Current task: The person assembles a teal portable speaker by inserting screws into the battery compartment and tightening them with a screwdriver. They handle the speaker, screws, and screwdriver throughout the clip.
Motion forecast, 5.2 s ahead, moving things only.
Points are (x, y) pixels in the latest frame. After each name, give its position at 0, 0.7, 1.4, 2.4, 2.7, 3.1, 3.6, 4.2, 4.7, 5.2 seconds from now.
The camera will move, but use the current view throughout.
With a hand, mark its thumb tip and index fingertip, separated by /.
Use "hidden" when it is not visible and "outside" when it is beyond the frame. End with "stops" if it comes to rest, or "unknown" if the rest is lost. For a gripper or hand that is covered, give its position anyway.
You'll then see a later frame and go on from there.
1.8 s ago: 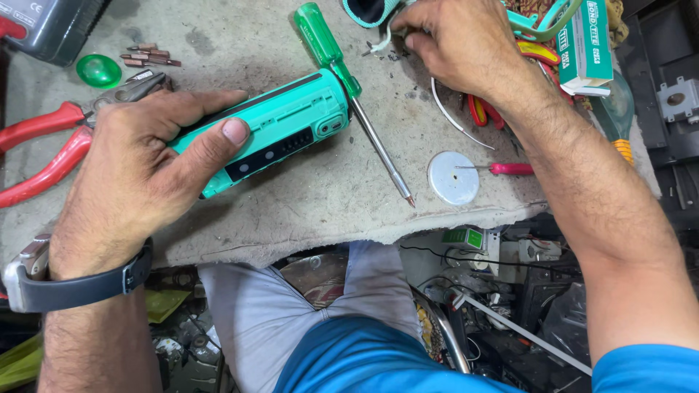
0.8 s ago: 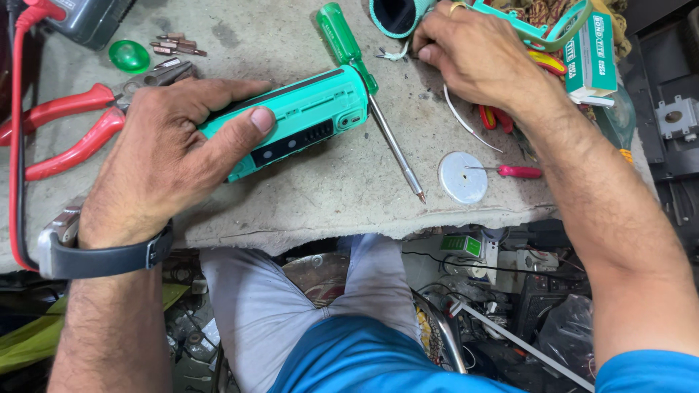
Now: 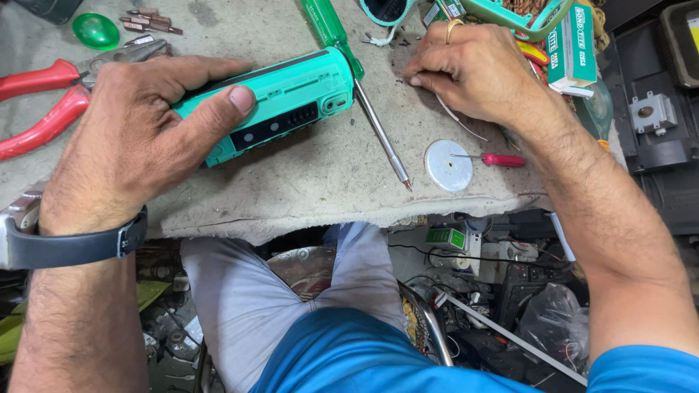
teal portable speaker: (269, 105) (267, 108) (269, 106) (260, 98) (253, 101) (252, 100) (245, 97) (251, 98) (249, 104) (243, 103)
small dark screw: hidden hidden hidden (262, 68) (260, 71) (260, 70) (255, 68) (260, 66) (259, 81) (250, 80)
left hand: (244, 99)/(231, 73) (239, 98)/(242, 73) (238, 96)/(241, 72) (217, 61)/(231, 75) (211, 59)/(230, 56) (212, 59)/(226, 68) (210, 58)/(225, 54) (209, 59)/(223, 77) (215, 72)/(228, 59) (216, 79)/(226, 64)
right hand: (417, 84)/(411, 73) (418, 69)/(422, 56) (410, 82)/(411, 72) (269, 62)/(269, 47) (271, 69)/(268, 53) (287, 66)/(277, 53) (272, 64)/(271, 50) (277, 66)/(278, 52) (274, 77)/(284, 67) (264, 78)/(275, 63)

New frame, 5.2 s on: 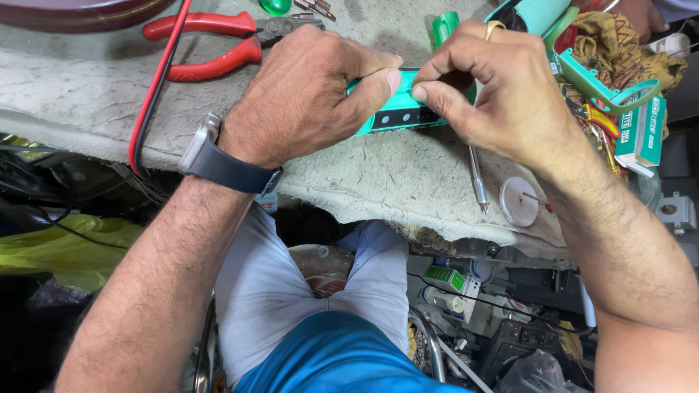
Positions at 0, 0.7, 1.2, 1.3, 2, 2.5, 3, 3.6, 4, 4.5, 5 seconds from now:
teal portable speaker: (399, 105) (405, 111) (415, 108) (417, 109) (412, 102) (412, 102) (408, 99) (411, 96) (396, 100) (398, 104) (393, 108)
green-handled screwdriver: (473, 153) (473, 153) (473, 153) (478, 126) outside (672, 53) (643, 47) (629, 11) outside outside outside
small dark screw: (412, 87) (421, 89) (420, 101) (420, 101) hidden hidden hidden hidden hidden hidden hidden
left hand: (395, 78)/(393, 69) (398, 77)/(387, 85) (387, 158)/(396, 80) (385, 160)/(404, 70) (384, 137)/(393, 74) (382, 141)/(406, 64) (383, 137)/(403, 64) (381, 139)/(401, 65) (393, 143)/(411, 62) (396, 148)/(409, 68) (393, 146)/(408, 70)
right hand: (417, 89)/(433, 80) (423, 87)/(427, 75) (478, 144)/(495, 138) (460, 151)/(480, 149) (620, 97)/(613, 89) (525, 52)/(537, 56) (499, 47)/(522, 47) (488, 28)/(497, 18) (473, 14)/(479, 2) (474, 28)/(481, 3) (463, 42)/(469, 19)

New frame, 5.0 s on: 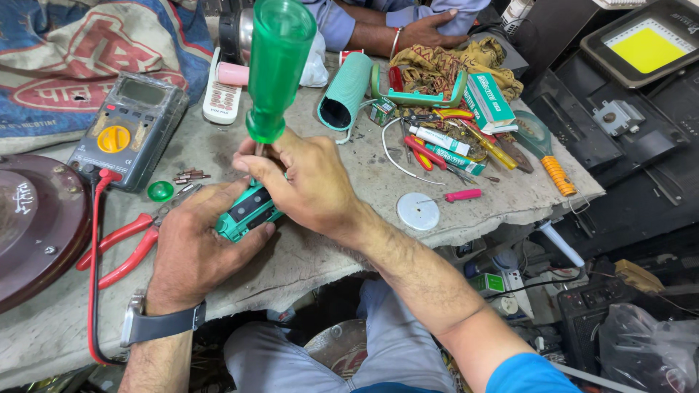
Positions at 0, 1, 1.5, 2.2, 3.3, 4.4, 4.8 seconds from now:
teal portable speaker: (251, 210) (251, 207) (259, 195) (256, 191) (254, 185) stops
green-handled screwdriver: (270, 104) (255, 108) (363, 147) (306, 179) stops
left hand: (268, 232)/(247, 183) (270, 228)/(247, 178) (262, 228)/(242, 180) (266, 221)/(237, 174) (267, 216)/(235, 171) (262, 215)/(235, 171) (242, 231)/(218, 169)
right hand: (240, 163)/(242, 147) (240, 163)/(235, 144) (359, 96)/(354, 116) (392, 111)/(401, 108) (360, 136)/(363, 131) (371, 142)/(371, 136) (370, 140)/(370, 135)

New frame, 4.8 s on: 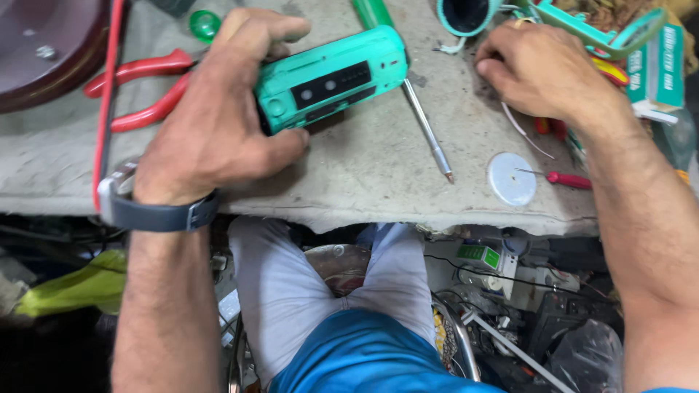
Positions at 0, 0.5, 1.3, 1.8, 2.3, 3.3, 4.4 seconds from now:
teal portable speaker: (331, 79) (333, 82) (311, 99) (304, 97) (302, 98) (317, 103) (322, 84)
small dark screw: hidden (367, 76) (283, 80) (280, 79) (277, 80) (280, 82) hidden
left hand: (299, 136)/(297, 34) (304, 135)/outside (299, 127)/outside (295, 127)/outside (294, 128)/outside (288, 129)/outside (309, 134)/(282, 53)
right hand: (484, 69)/(486, 61) (382, 82)/(387, 63) (304, 81)/(296, 65) (301, 79)/(298, 63) (289, 85)/(289, 68) (294, 90)/(290, 74) (406, 107)/(422, 104)

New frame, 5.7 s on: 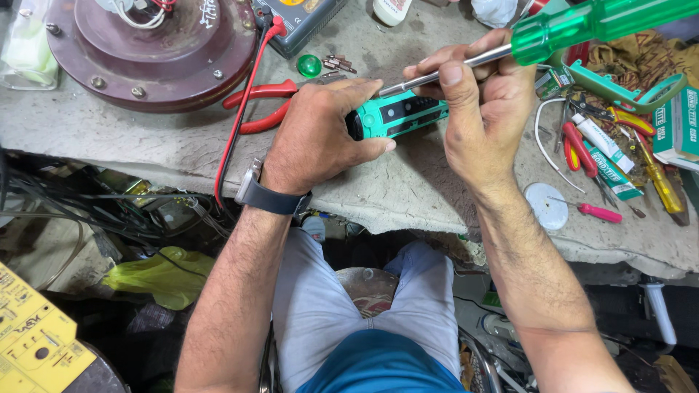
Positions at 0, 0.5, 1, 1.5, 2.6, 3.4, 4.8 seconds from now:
teal portable speaker: (402, 112) (398, 110) (374, 114) (393, 103) (385, 111) (427, 122) (401, 110)
green-handled screwdriver: (524, 46) (501, 37) outside outside outside (530, 135) (477, 124)
left hand: (386, 149)/(381, 85) (389, 147)/(382, 84) (394, 140)/(385, 97) (373, 143)/(360, 103) (365, 143)/(353, 112) (391, 164)/(416, 99) (421, 132)/(438, 86)
right hand: (448, 66)/(473, 50) (405, 61)/(427, 59) (390, 41)/(407, 38) (408, 29)/outside (365, 76)/(391, 26) (533, 155)/(544, 131) (550, 98)/(547, 89)

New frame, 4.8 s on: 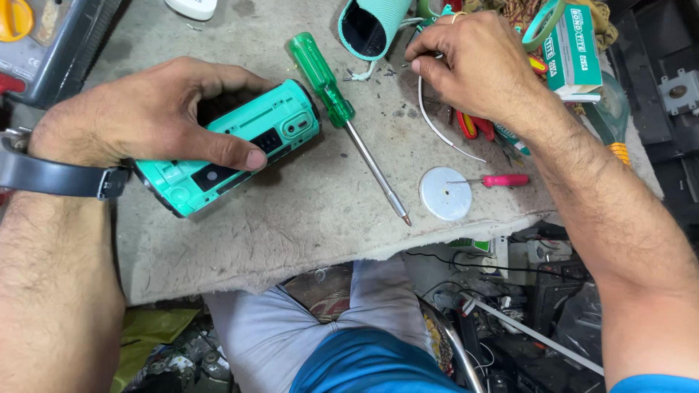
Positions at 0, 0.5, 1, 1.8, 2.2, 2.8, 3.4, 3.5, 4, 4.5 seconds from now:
teal portable speaker: (232, 147) (225, 144) (227, 141) (222, 145) (223, 146) (224, 153) (210, 161) (212, 161) stops
small dark screw: hidden hidden hidden (270, 95) (282, 91) (300, 114) (279, 123) (283, 122) stops
left hand: (261, 172)/(277, 96) (261, 167)/(262, 90) (253, 166)/(262, 82) (240, 167)/(241, 116) (238, 164)/(265, 104) (242, 188)/(277, 107) (235, 190)/(242, 153) (234, 187)/(238, 150) (241, 188)/(239, 149) (238, 192)/(246, 149)
right hand: (418, 69)/(413, 58) (394, 69)/(392, 59) (382, 67)/(387, 60) (274, 103)/(278, 87) (288, 97)/(295, 85) (306, 123)/(310, 104) (293, 127)/(290, 112) (296, 125)/(297, 107) (292, 131)/(290, 110) (290, 128)/(293, 113)

